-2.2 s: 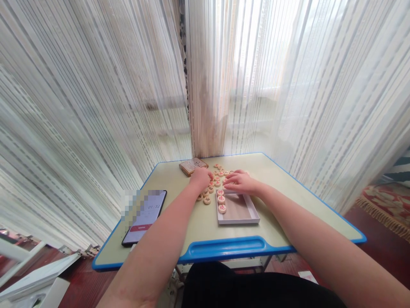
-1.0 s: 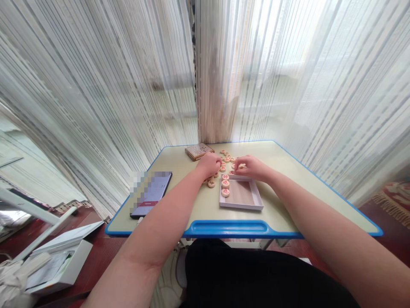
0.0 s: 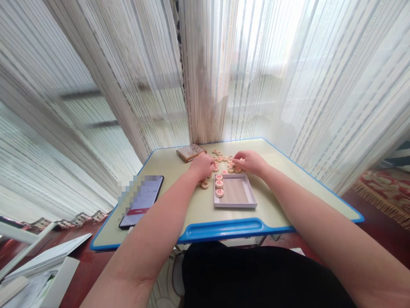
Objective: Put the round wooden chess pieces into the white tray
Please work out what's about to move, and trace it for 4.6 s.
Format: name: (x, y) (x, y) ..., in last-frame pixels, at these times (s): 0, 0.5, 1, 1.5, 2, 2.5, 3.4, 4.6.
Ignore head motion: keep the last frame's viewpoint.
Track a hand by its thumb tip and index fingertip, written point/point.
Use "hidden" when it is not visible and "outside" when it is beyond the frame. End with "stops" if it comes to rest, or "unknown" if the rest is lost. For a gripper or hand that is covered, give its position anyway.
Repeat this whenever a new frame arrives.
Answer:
round wooden chess piece: hidden (233, 160) (229, 167) (229, 182) (231, 178) (230, 180) (230, 184) (223, 188)
left hand: (212, 163)/(214, 167) (212, 164)/(214, 168) (216, 172)/(210, 174) stops
right hand: (233, 160)/(234, 161) (234, 157)/(231, 160) (227, 165)/(229, 170) (231, 182)/(229, 182) (230, 180)/(228, 179) (232, 182)/(228, 180) (232, 188)/(232, 183) (231, 190)/(232, 184)

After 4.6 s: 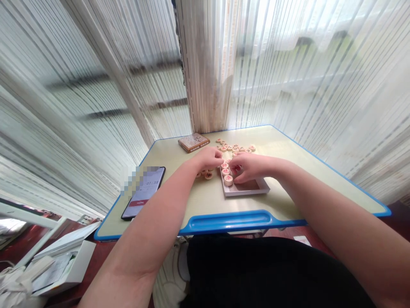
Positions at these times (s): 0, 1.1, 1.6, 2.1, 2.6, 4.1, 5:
round wooden chess piece: hidden hidden hidden (245, 158) (248, 154) (235, 170) (234, 181)
right hand: (236, 181)/(238, 175) (248, 154)/(245, 154) (249, 160)/(245, 159) (244, 158)/(247, 158) (248, 153)/(245, 152) (235, 173)/(234, 169) (237, 180)/(235, 181)

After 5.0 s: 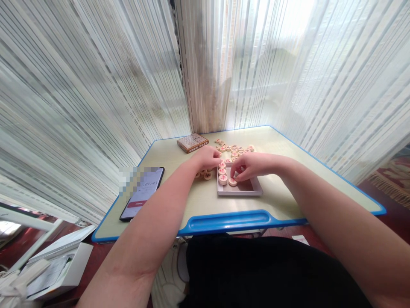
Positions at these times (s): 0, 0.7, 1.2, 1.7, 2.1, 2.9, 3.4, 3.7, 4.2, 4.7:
round wooden chess piece: (233, 181) (230, 187) (228, 188) (225, 188) stops
left hand: (217, 161)/(214, 163) (217, 162)/(214, 163) (217, 161)/(214, 163) (217, 161)/(213, 163) (217, 161)/(213, 163) (216, 161)/(212, 163) (216, 160)/(213, 162) (214, 155)/(215, 157) (211, 156)/(218, 156) (216, 157)/(222, 159)
right hand: (236, 180)/(234, 181) (235, 188)/(231, 185) (234, 189)/(235, 185) (231, 189)/(236, 184) (230, 189)/(236, 184) (231, 177)/(236, 176) (240, 152)/(238, 152) (243, 152)/(237, 152) (232, 158)/(230, 159) (231, 157)/(230, 160)

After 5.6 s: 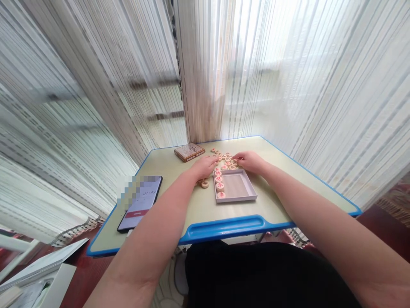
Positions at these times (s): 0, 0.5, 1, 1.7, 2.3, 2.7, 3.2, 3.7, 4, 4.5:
round wooden chess piece: hidden hidden hidden hidden (234, 158) (229, 178) (227, 177) (227, 179) (226, 177) (226, 175)
right hand: (239, 161)/(232, 159) (233, 162)/(229, 166) (242, 157)/(237, 153) (237, 159)/(236, 159) (233, 158)/(233, 156) (228, 178)/(227, 176) stops

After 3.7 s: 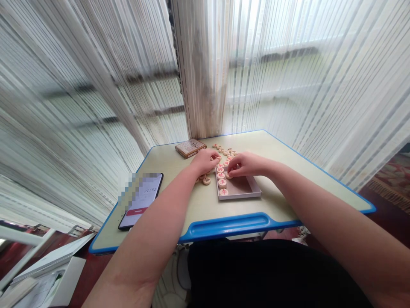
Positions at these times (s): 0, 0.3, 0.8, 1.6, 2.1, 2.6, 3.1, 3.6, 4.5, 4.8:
round wooden chess piece: (218, 158) (218, 158) (219, 158) (222, 156) (226, 155) (228, 153) (227, 156) (226, 177) (224, 189) (224, 189)
left hand: (219, 160)/(219, 159) (219, 160)/(219, 158) (219, 160)/(219, 159) (225, 156)/(222, 155) (228, 155)/(226, 155) (229, 154)/(227, 153) (227, 153)/(226, 155) (222, 151)/(223, 153) (222, 153)/(223, 156) (223, 154)/(223, 157)
right hand: (229, 176)/(229, 174) (230, 177)/(227, 174) (230, 175)/(230, 173) (231, 158)/(232, 160) (228, 156)/(230, 159) (229, 154)/(230, 157) (227, 159)/(227, 155) (228, 184)/(229, 176) (230, 195)/(225, 187) (233, 189)/(226, 188)

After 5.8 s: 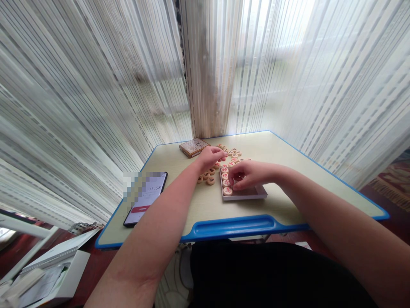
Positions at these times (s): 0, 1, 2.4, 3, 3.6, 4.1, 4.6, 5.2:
left hand: (228, 154)/(227, 157) (217, 163)/(226, 160) (227, 165)/(226, 160) (219, 163)/(223, 159) (221, 163)/(224, 155) (218, 161)/(223, 161) (221, 161)/(221, 156) (208, 155)/(214, 146)
right hand: (235, 189)/(235, 187) (237, 162)/(232, 164) (238, 160)/(233, 163) (243, 157)/(235, 154) (241, 158)/(238, 158) (245, 158)/(237, 158) (245, 157)/(239, 158) (255, 151)/(248, 149)

